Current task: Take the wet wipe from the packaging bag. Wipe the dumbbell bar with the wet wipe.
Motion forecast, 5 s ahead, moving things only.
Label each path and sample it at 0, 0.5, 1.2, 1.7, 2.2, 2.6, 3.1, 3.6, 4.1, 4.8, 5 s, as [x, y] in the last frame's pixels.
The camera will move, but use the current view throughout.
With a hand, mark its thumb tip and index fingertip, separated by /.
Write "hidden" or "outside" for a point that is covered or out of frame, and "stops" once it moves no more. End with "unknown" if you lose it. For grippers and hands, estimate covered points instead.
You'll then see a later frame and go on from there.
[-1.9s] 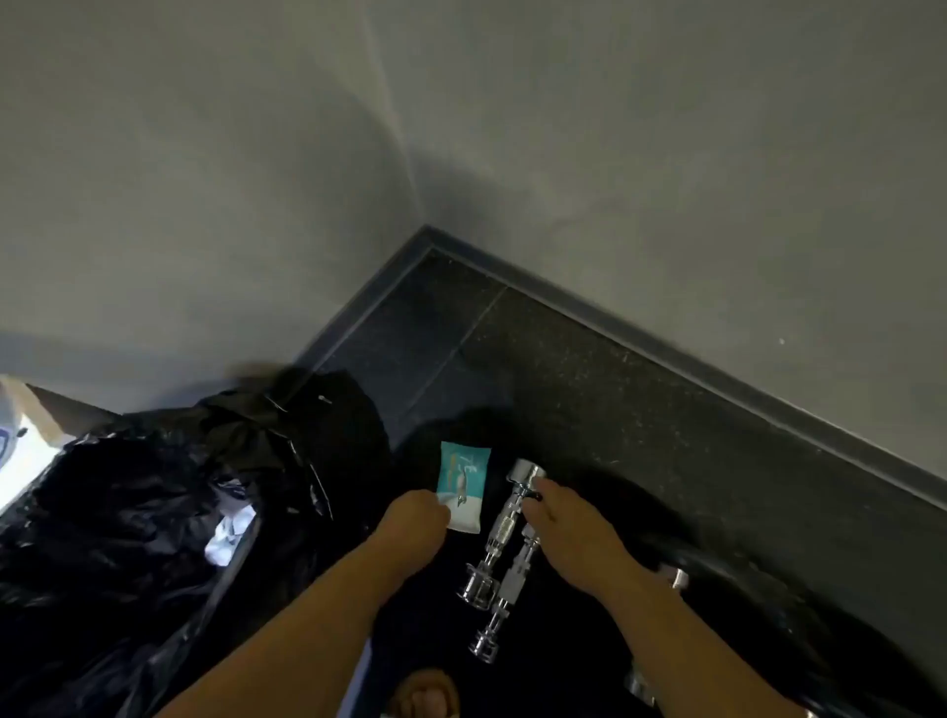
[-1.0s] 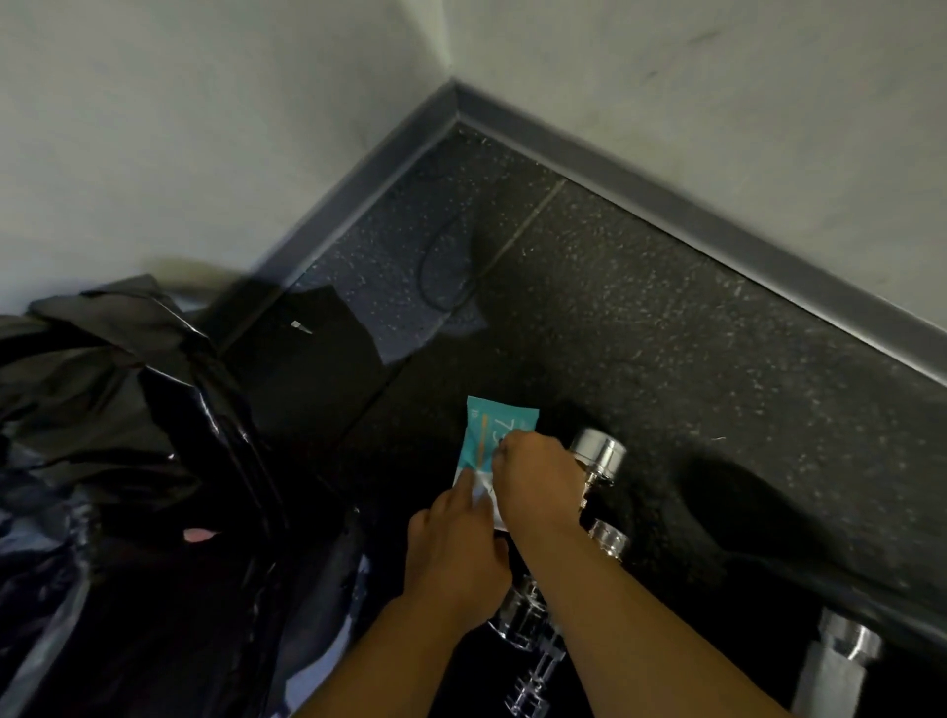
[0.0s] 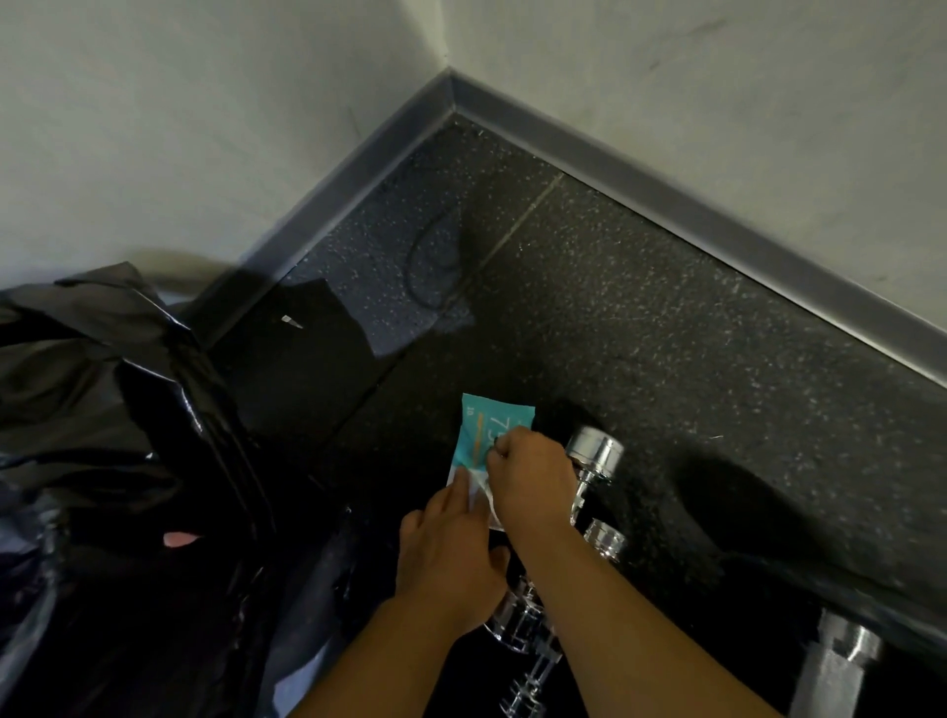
white wet wipe: hidden hidden hidden [492, 472] [537, 461] [600, 491] [790, 541] outside outside [770, 516] [788, 542]
left hand: [507, 525]/[495, 461] [514, 532]/[499, 468] [506, 532]/[499, 471] [503, 535]/[493, 462] [485, 515]/[486, 479] [569, 439]/[571, 470] [834, 519]/[813, 531] unknown
right hand: [496, 442]/[500, 455] [485, 455]/[495, 466] [489, 440]/[498, 445] [510, 475]/[515, 490] [573, 457]/[567, 464] [648, 484]/[665, 500] [898, 531]/[849, 558] outside outside [807, 490]/[747, 476] [827, 515]/[767, 498]

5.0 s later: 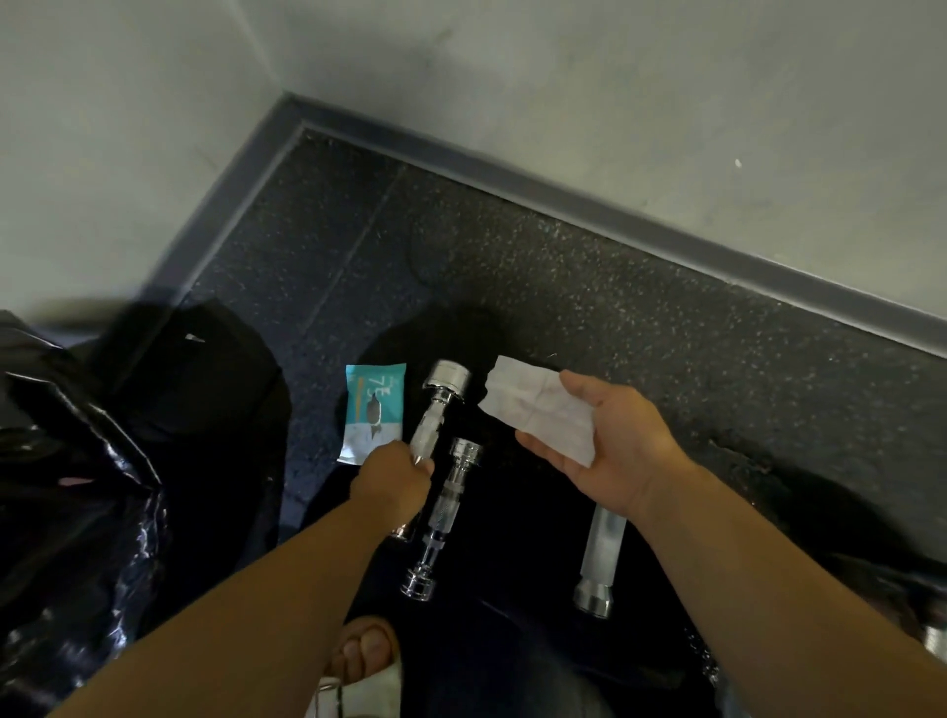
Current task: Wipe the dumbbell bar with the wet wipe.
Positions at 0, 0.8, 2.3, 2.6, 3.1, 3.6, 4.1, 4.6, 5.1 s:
larger chrome dumbbell: [422, 449] [840, 566] hidden hidden hidden hidden hidden hidden hidden
left hand: [426, 457]/[419, 470] outside unknown

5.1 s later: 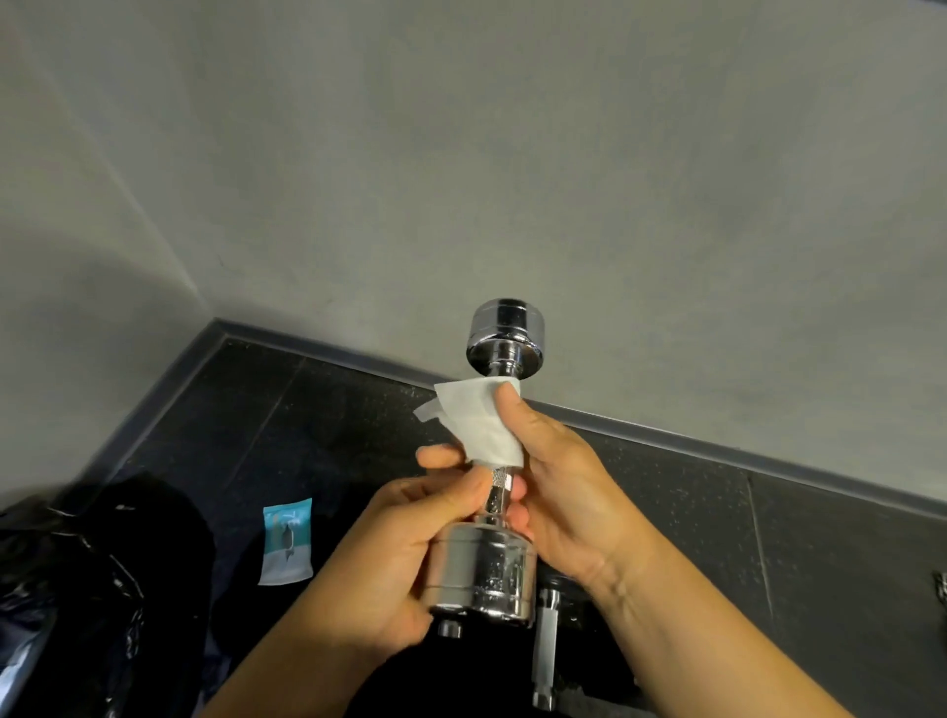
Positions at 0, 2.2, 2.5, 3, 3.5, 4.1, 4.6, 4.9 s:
white wet wipe: [476, 419] [421, 593] [423, 570] [408, 592] [423, 599] [421, 564] [411, 573] [408, 579]
larger chrome dumbbell: [494, 449] [420, 528] [413, 514] [411, 519] [436, 536] [437, 532] [405, 509] [398, 501]
left hand: [495, 478]/[527, 499] [449, 436]/[459, 445] [420, 422]/[425, 432] [420, 430]/[415, 436] [460, 447]/[454, 448] [450, 438]/[487, 468] [409, 415]/[433, 426] [403, 406]/[410, 418]
right hand: [494, 391]/[439, 418] [399, 605]/[398, 600] [399, 583]/[419, 582] [389, 604]/[392, 610] [393, 594]/[385, 584] [387, 562]/[370, 563] [377, 582]/[381, 591] [381, 595]/[376, 593]

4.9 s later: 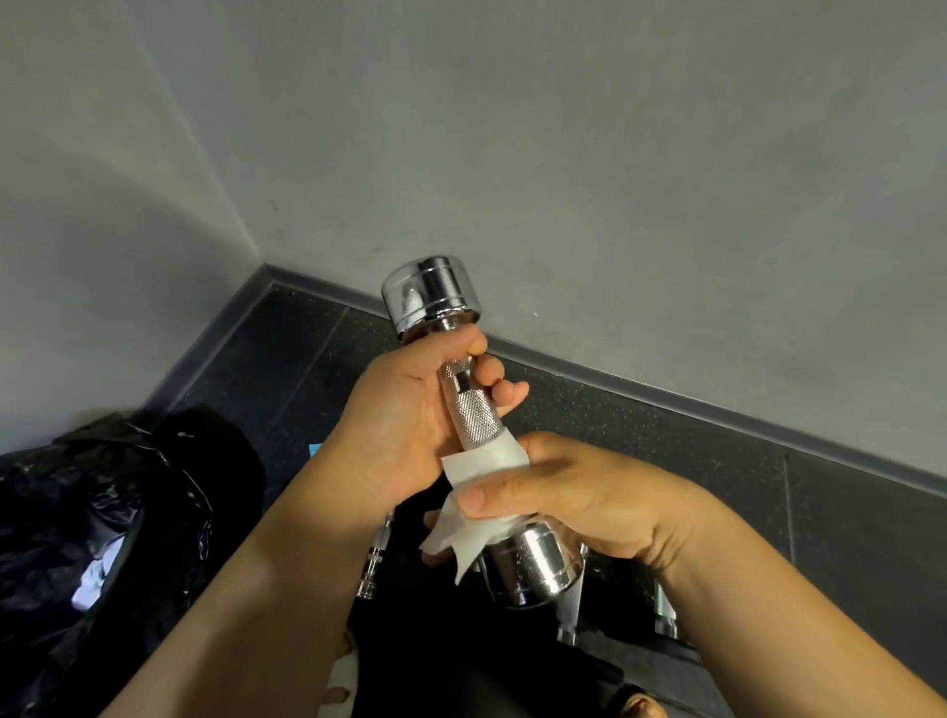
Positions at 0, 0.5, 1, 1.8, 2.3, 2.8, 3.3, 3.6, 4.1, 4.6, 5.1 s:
white wet wipe: [479, 497] [516, 458] [477, 452] [491, 439] [501, 438] [507, 444] [494, 445] [505, 431] [526, 421] [523, 379] [520, 377]
larger chrome dumbbell: [478, 423] [468, 428] [402, 408] [408, 405] [420, 403] [422, 393] [405, 402] [415, 401] [415, 396] [422, 396] [430, 397]
left hand: [488, 334]/[492, 347] [467, 343]/[478, 363] [381, 341]/[401, 361] [376, 307]/[381, 363] [407, 333]/[414, 366] [397, 298]/[402, 353] [388, 301]/[369, 368] [422, 337]/[426, 345] [415, 344]/[419, 363] [427, 348]/[434, 364] [433, 350]/[450, 363]
right hand: [460, 506]/[446, 509] [489, 442]/[479, 470] [457, 532]/[494, 387] [509, 393]/[477, 437] [504, 398]/[513, 425] [519, 398]/[484, 446] [503, 403]/[465, 452] [518, 388]/[490, 434] [541, 368]/[461, 407] [557, 337]/[471, 384] [561, 331]/[483, 370]

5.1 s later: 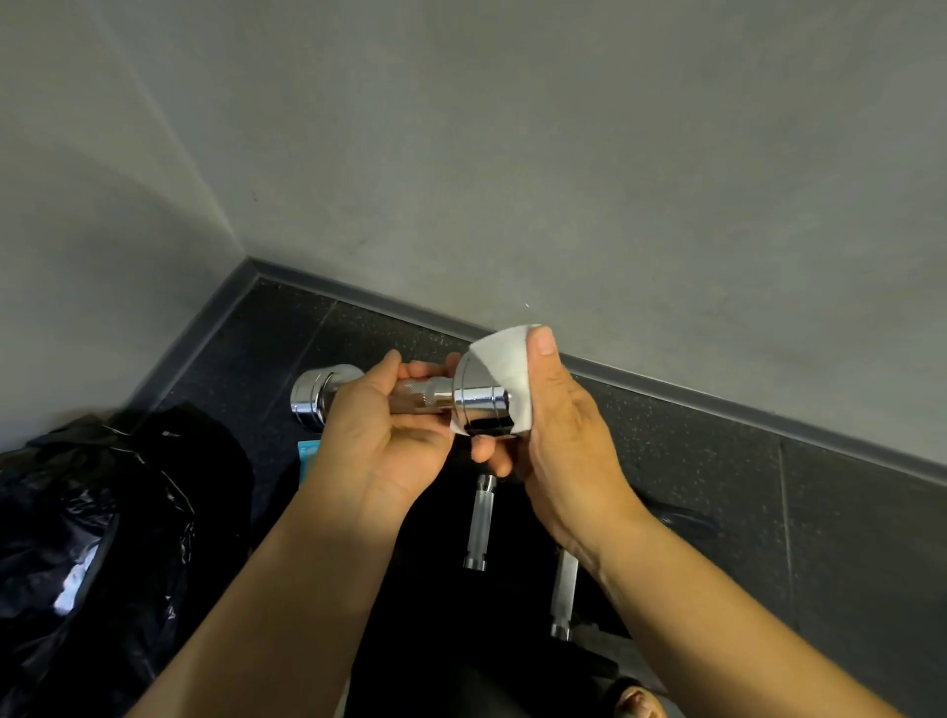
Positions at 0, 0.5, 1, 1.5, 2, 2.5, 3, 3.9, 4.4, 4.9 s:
white wet wipe: [500, 373] [518, 379] [566, 365] [519, 376] [552, 360] [550, 373] [590, 374] [573, 357] [570, 370] [571, 377]
larger chrome dumbbell: [407, 395] [416, 400] [451, 428] [506, 485] [516, 493] [510, 502] [540, 507] [520, 486] [528, 497] [517, 502]
left hand: [410, 345]/[427, 360] [417, 346]/[430, 363] [480, 377]/[468, 382] [537, 444]/[554, 448] [565, 479]/[554, 475] [553, 443]/[558, 441] [589, 491]/[595, 460] [583, 479]/[554, 481] [579, 502]/[554, 494] [562, 508]/[544, 499]
right hand: [542, 325]/[462, 366] [546, 342]/[477, 374] [614, 321]/[548, 370] [523, 354]/[530, 321] [550, 323]/[495, 353] [503, 357]/[511, 365] [605, 336]/[519, 358] [540, 328]/[527, 340] [533, 334]/[511, 354] [532, 354]/[521, 367]

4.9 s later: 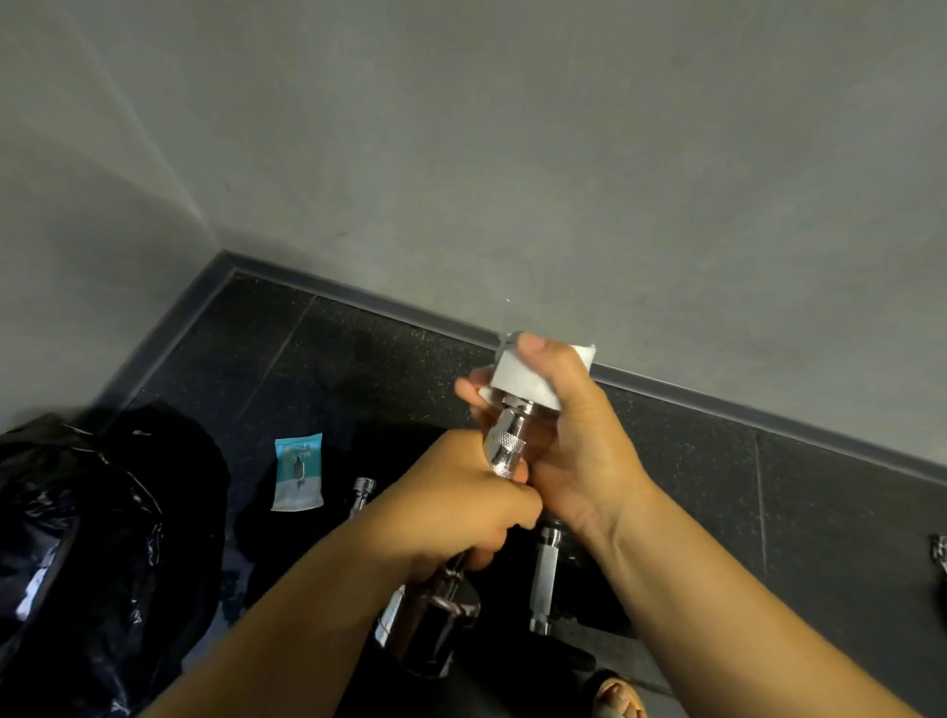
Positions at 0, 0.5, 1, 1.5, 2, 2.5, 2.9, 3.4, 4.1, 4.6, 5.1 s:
white wet wipe: [537, 372] [558, 364] [526, 366] [558, 367] [555, 359] [533, 346] [520, 363] [531, 399] [471, 474] [407, 499] [357, 531]
larger chrome dumbbell: [484, 499] [465, 488] [443, 480] [439, 474] [455, 478] [457, 480] [450, 478] [435, 489] [324, 473] [333, 499] [324, 503]
left hand: [530, 505]/[510, 495] [505, 512]/[479, 499] [499, 469]/[461, 473] [490, 464]/[460, 468] [506, 466]/[482, 476] [504, 469]/[475, 474] [497, 463]/[468, 472] [493, 475]/[471, 488] [363, 451]/[360, 450] [357, 487]/[352, 483] [343, 494]/[334, 493]
right hand: [496, 348]/[488, 362] [594, 298]/[479, 337] [520, 342]/[472, 357] [542, 346]/[488, 352] [553, 344]/[493, 355] [535, 331]/[476, 354] [510, 337]/[476, 353] [519, 391]/[483, 387] [475, 455]/[451, 447] [410, 492]/[400, 489] [348, 512]/[338, 517]

